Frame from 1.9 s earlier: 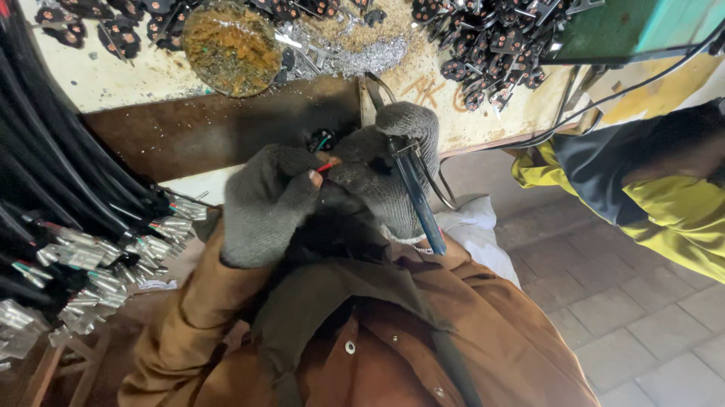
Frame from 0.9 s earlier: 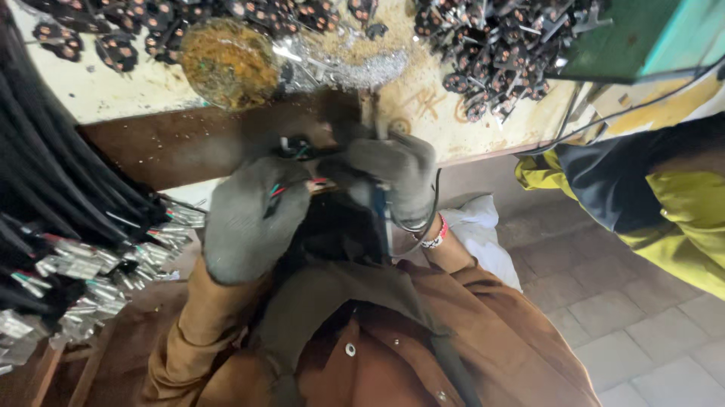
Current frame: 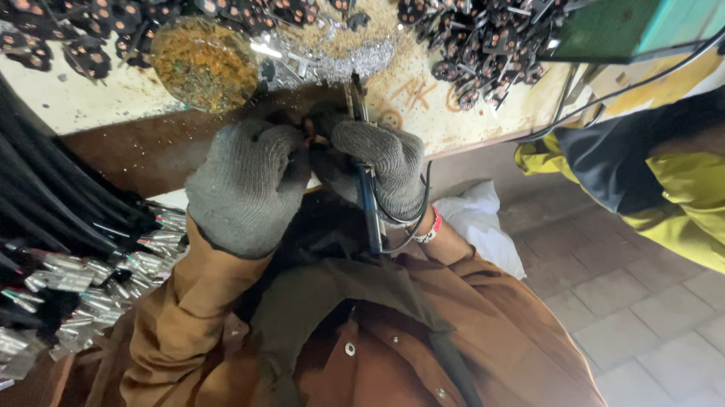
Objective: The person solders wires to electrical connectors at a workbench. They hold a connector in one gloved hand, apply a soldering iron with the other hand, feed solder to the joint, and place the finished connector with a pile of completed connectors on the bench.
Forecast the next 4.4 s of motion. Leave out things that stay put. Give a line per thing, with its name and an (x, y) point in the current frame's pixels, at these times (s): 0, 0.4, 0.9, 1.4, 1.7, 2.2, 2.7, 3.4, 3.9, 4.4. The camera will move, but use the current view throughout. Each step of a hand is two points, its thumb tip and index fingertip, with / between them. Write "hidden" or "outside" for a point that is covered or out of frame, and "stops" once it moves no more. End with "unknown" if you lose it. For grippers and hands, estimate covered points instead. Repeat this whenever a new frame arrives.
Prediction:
blue-handled soldering iron: (366, 167) (365, 164) (366, 202) (363, 198) (371, 194) (362, 199) (455, 193) (386, 150) (354, 187) (401, 191)
black cable with colored wires: (306, 140) (305, 139) (306, 141) (305, 142) (308, 141) (302, 138) (303, 141) (280, 136) (275, 140) (270, 142)
round black connector: (314, 124) (311, 124) (306, 132) (307, 132) (311, 135) (304, 134) (303, 135) (283, 131) (277, 135) (274, 136)
round black connector: hidden hidden hidden hidden hidden hidden hidden (329, 108) (324, 128) (318, 102)
left hand: (301, 152)/(296, 140) (303, 157)/(293, 142) (304, 155)/(296, 139) (309, 160)/(299, 146) (306, 155)/(296, 143) (310, 170)/(301, 153) (300, 162)/(292, 148) (287, 155)/(274, 144) (277, 158)/(264, 149) (276, 158)/(264, 153)
right hand: (319, 160)/(340, 137) (322, 164)/(349, 136) (345, 199)/(349, 190) (338, 197)/(344, 185) (341, 187)/(347, 178) (338, 192)/(339, 185) (429, 141)/(432, 135) (340, 96)/(372, 85) (336, 170)/(331, 147) (361, 154)/(369, 147)

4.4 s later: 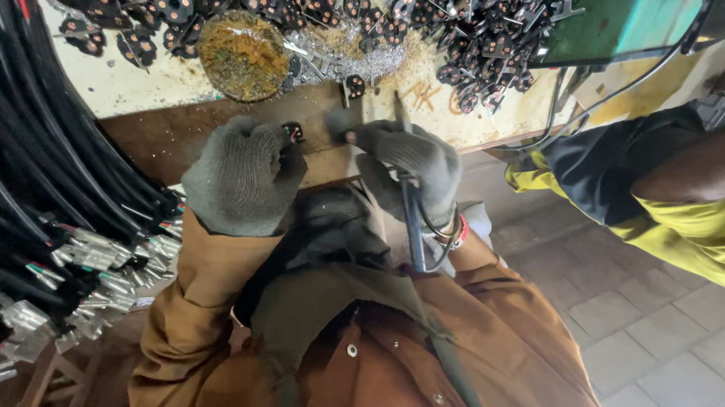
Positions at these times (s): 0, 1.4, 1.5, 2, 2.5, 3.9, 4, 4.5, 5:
blue-handled soldering iron: (409, 187) (407, 165) (403, 164) (431, 136) (429, 139) (431, 183) (390, 177) (385, 190) (389, 171)
black cable with colored wires: (288, 138) (324, 144) (324, 146) (345, 168) hidden hidden hidden hidden hidden
round black connector: (292, 132) (327, 139) (327, 140) hidden hidden hidden hidden hidden hidden
black cable with colored wires: hidden hidden hidden hidden hidden (281, 177) (296, 186) (311, 190) (311, 175)
left hand: (293, 154)/(282, 148) (321, 155)/(313, 151) (323, 158)/(314, 149) (287, 215)/(295, 175) (95, 168)/(73, 141) (273, 185)/(269, 179) (286, 194)/(286, 183) (293, 251)/(280, 200) (303, 189)/(294, 177)
right hand: (370, 153)/(379, 144) (364, 146)/(358, 133) (371, 131)/(364, 113) (390, 114)/(408, 84) (393, 114)/(427, 98) (369, 153)/(381, 142) (339, 185)/(353, 166) (329, 195)/(370, 168) (318, 181)/(326, 162)

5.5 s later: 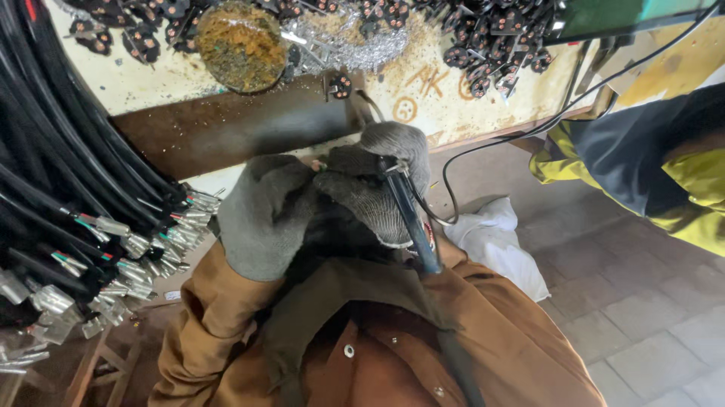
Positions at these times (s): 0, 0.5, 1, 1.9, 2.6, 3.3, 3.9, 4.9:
blue-handled soldering iron: (397, 181) (393, 163) (401, 160) (391, 146) (410, 177) (376, 184) (381, 182) (375, 186)
black cable with colored wires: (315, 170) (322, 186) (319, 184) (250, 77) (306, 121) (314, 123) stops
round black connector: (339, 86) (339, 86) (339, 86) (337, 95) (315, 110) stops
left hand: (309, 183)/(304, 170) (316, 192)/(320, 193) (315, 185)/(311, 182) (247, 104)/(240, 95) (310, 140)/(306, 121) (323, 134)/(312, 122) (325, 149)/(313, 133) (321, 142)/(315, 123)
right hand: (316, 190)/(328, 171) (331, 176)/(347, 134) (332, 177)/(355, 134) (346, 126)/(357, 95) (367, 177)/(375, 151) (356, 181)/(359, 164) (355, 183)/(363, 160) (356, 189)/(355, 175)

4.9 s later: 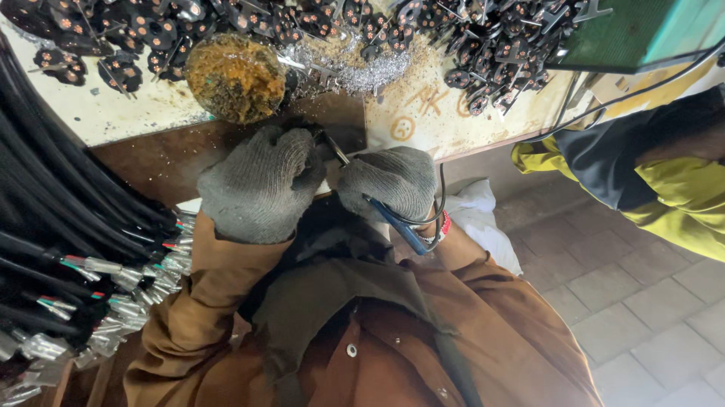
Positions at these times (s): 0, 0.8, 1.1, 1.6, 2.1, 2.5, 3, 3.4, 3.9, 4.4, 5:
blue-handled soldering iron: (367, 194) (443, 208) (422, 181) (380, 155) (381, 182) (397, 177) (394, 177) (397, 182) (406, 169) (411, 160) (374, 171)
black cable with colored wires: (310, 138) (290, 166) (307, 169) (313, 154) (291, 174) (307, 174) (299, 177) (307, 182) (324, 173) (192, 68) (317, 176)
round black connector: (314, 132) (303, 145) (319, 147) (321, 141) (297, 142) (312, 133) (288, 130) (302, 138) (324, 139) (320, 136) (315, 133)
left hand: (314, 157)/(309, 139) (296, 160)/(294, 153) (315, 164)/(310, 160) (325, 175)/(301, 156) (307, 175)/(281, 155) (298, 180)/(299, 179) (292, 192)/(293, 184) (293, 190)/(295, 176) (319, 185)/(314, 178) (181, 106)/(180, 97) (302, 185)/(303, 174)
right hand: (347, 196)/(347, 184) (386, 147)/(382, 139) (376, 145)/(374, 127) (344, 156)/(367, 135) (319, 175)/(328, 161) (324, 175)/(337, 163) (329, 191)/(360, 151) (331, 208)/(341, 166) (333, 176)/(346, 164) (360, 152)/(361, 128) (322, 156)/(346, 140)

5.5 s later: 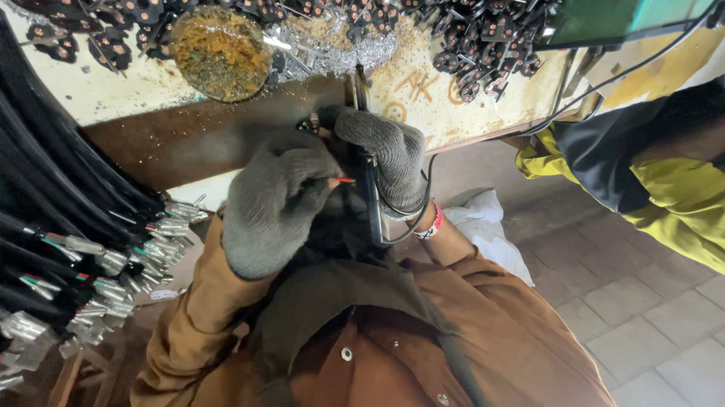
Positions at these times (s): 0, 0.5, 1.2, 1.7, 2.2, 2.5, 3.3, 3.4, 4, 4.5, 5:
blue-handled soldering iron: (368, 158) (366, 157) (369, 192) (376, 187) (365, 193) (361, 193) (448, 215) (407, 149) (370, 154) (428, 181) (402, 163)
black cable with colored wires: (335, 180) (309, 134) (308, 137) (308, 134) (306, 133) (308, 133) (271, 143) (277, 138) (280, 138) (276, 138) (304, 140)
round black connector: (314, 124) (312, 122) (307, 130) (307, 126) (309, 127) (310, 128) (276, 136) (281, 133) (283, 132) (279, 132) (308, 134)
round black connector: hidden hidden hidden hidden hidden hidden hidden hidden (334, 96) (320, 103) (320, 103)
left hand: (320, 174)/(320, 158) (300, 145)/(297, 131) (305, 158)/(299, 141) (303, 150)/(300, 133) (306, 150)/(302, 138) (305, 153)/(305, 136) (277, 149)/(274, 138) (278, 153)/(270, 144) (279, 148)/(270, 143) (280, 149)/(273, 139) (306, 148)/(295, 142)
right hand: (324, 159)/(334, 122) (316, 149)/(338, 121) (343, 188)/(349, 169) (352, 172)/(356, 162) (346, 189)/(347, 176) (341, 194)/(344, 181) (368, 157)/(386, 137) (351, 134)/(365, 115) (352, 145)/(348, 127) (379, 136)/(392, 109) (345, 150)/(349, 144)

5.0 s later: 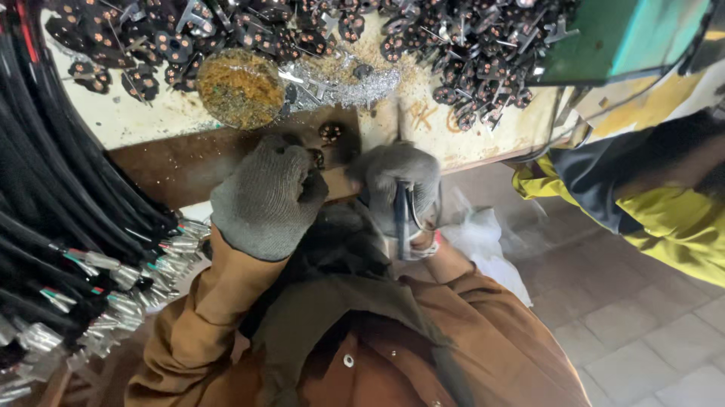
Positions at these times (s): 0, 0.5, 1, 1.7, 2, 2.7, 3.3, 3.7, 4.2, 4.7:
blue-handled soldering iron: (402, 187) (421, 153) (418, 153) (366, 217) (360, 214) (377, 197) (384, 193) (394, 209) (384, 191) (387, 209)
black cable with colored wires: (310, 164) (331, 193) hidden hidden hidden hidden hidden hidden hidden hidden
black cable with colored wires: hidden hidden hidden (242, 131) (295, 194) (308, 194) (304, 199) (273, 195) (301, 208) (307, 199)
left hand: (312, 171)/(302, 166) (285, 236)/(277, 208) (92, 155)/(18, 152) (278, 224)/(284, 212) (302, 238)/(307, 219) (298, 216)/(289, 195) (297, 215)/(283, 204) (268, 199)/(267, 202) (283, 210)/(287, 201) (286, 215)/(271, 184)
right hand: (349, 173)/(353, 168) (384, 142)/(387, 112) (379, 136)/(408, 120) (329, 202)/(324, 182) (347, 188)/(337, 177) (306, 203)/(307, 187) (314, 204)/(318, 185) (325, 195)/(339, 180) (324, 191)/(324, 174) (314, 213)/(319, 188)

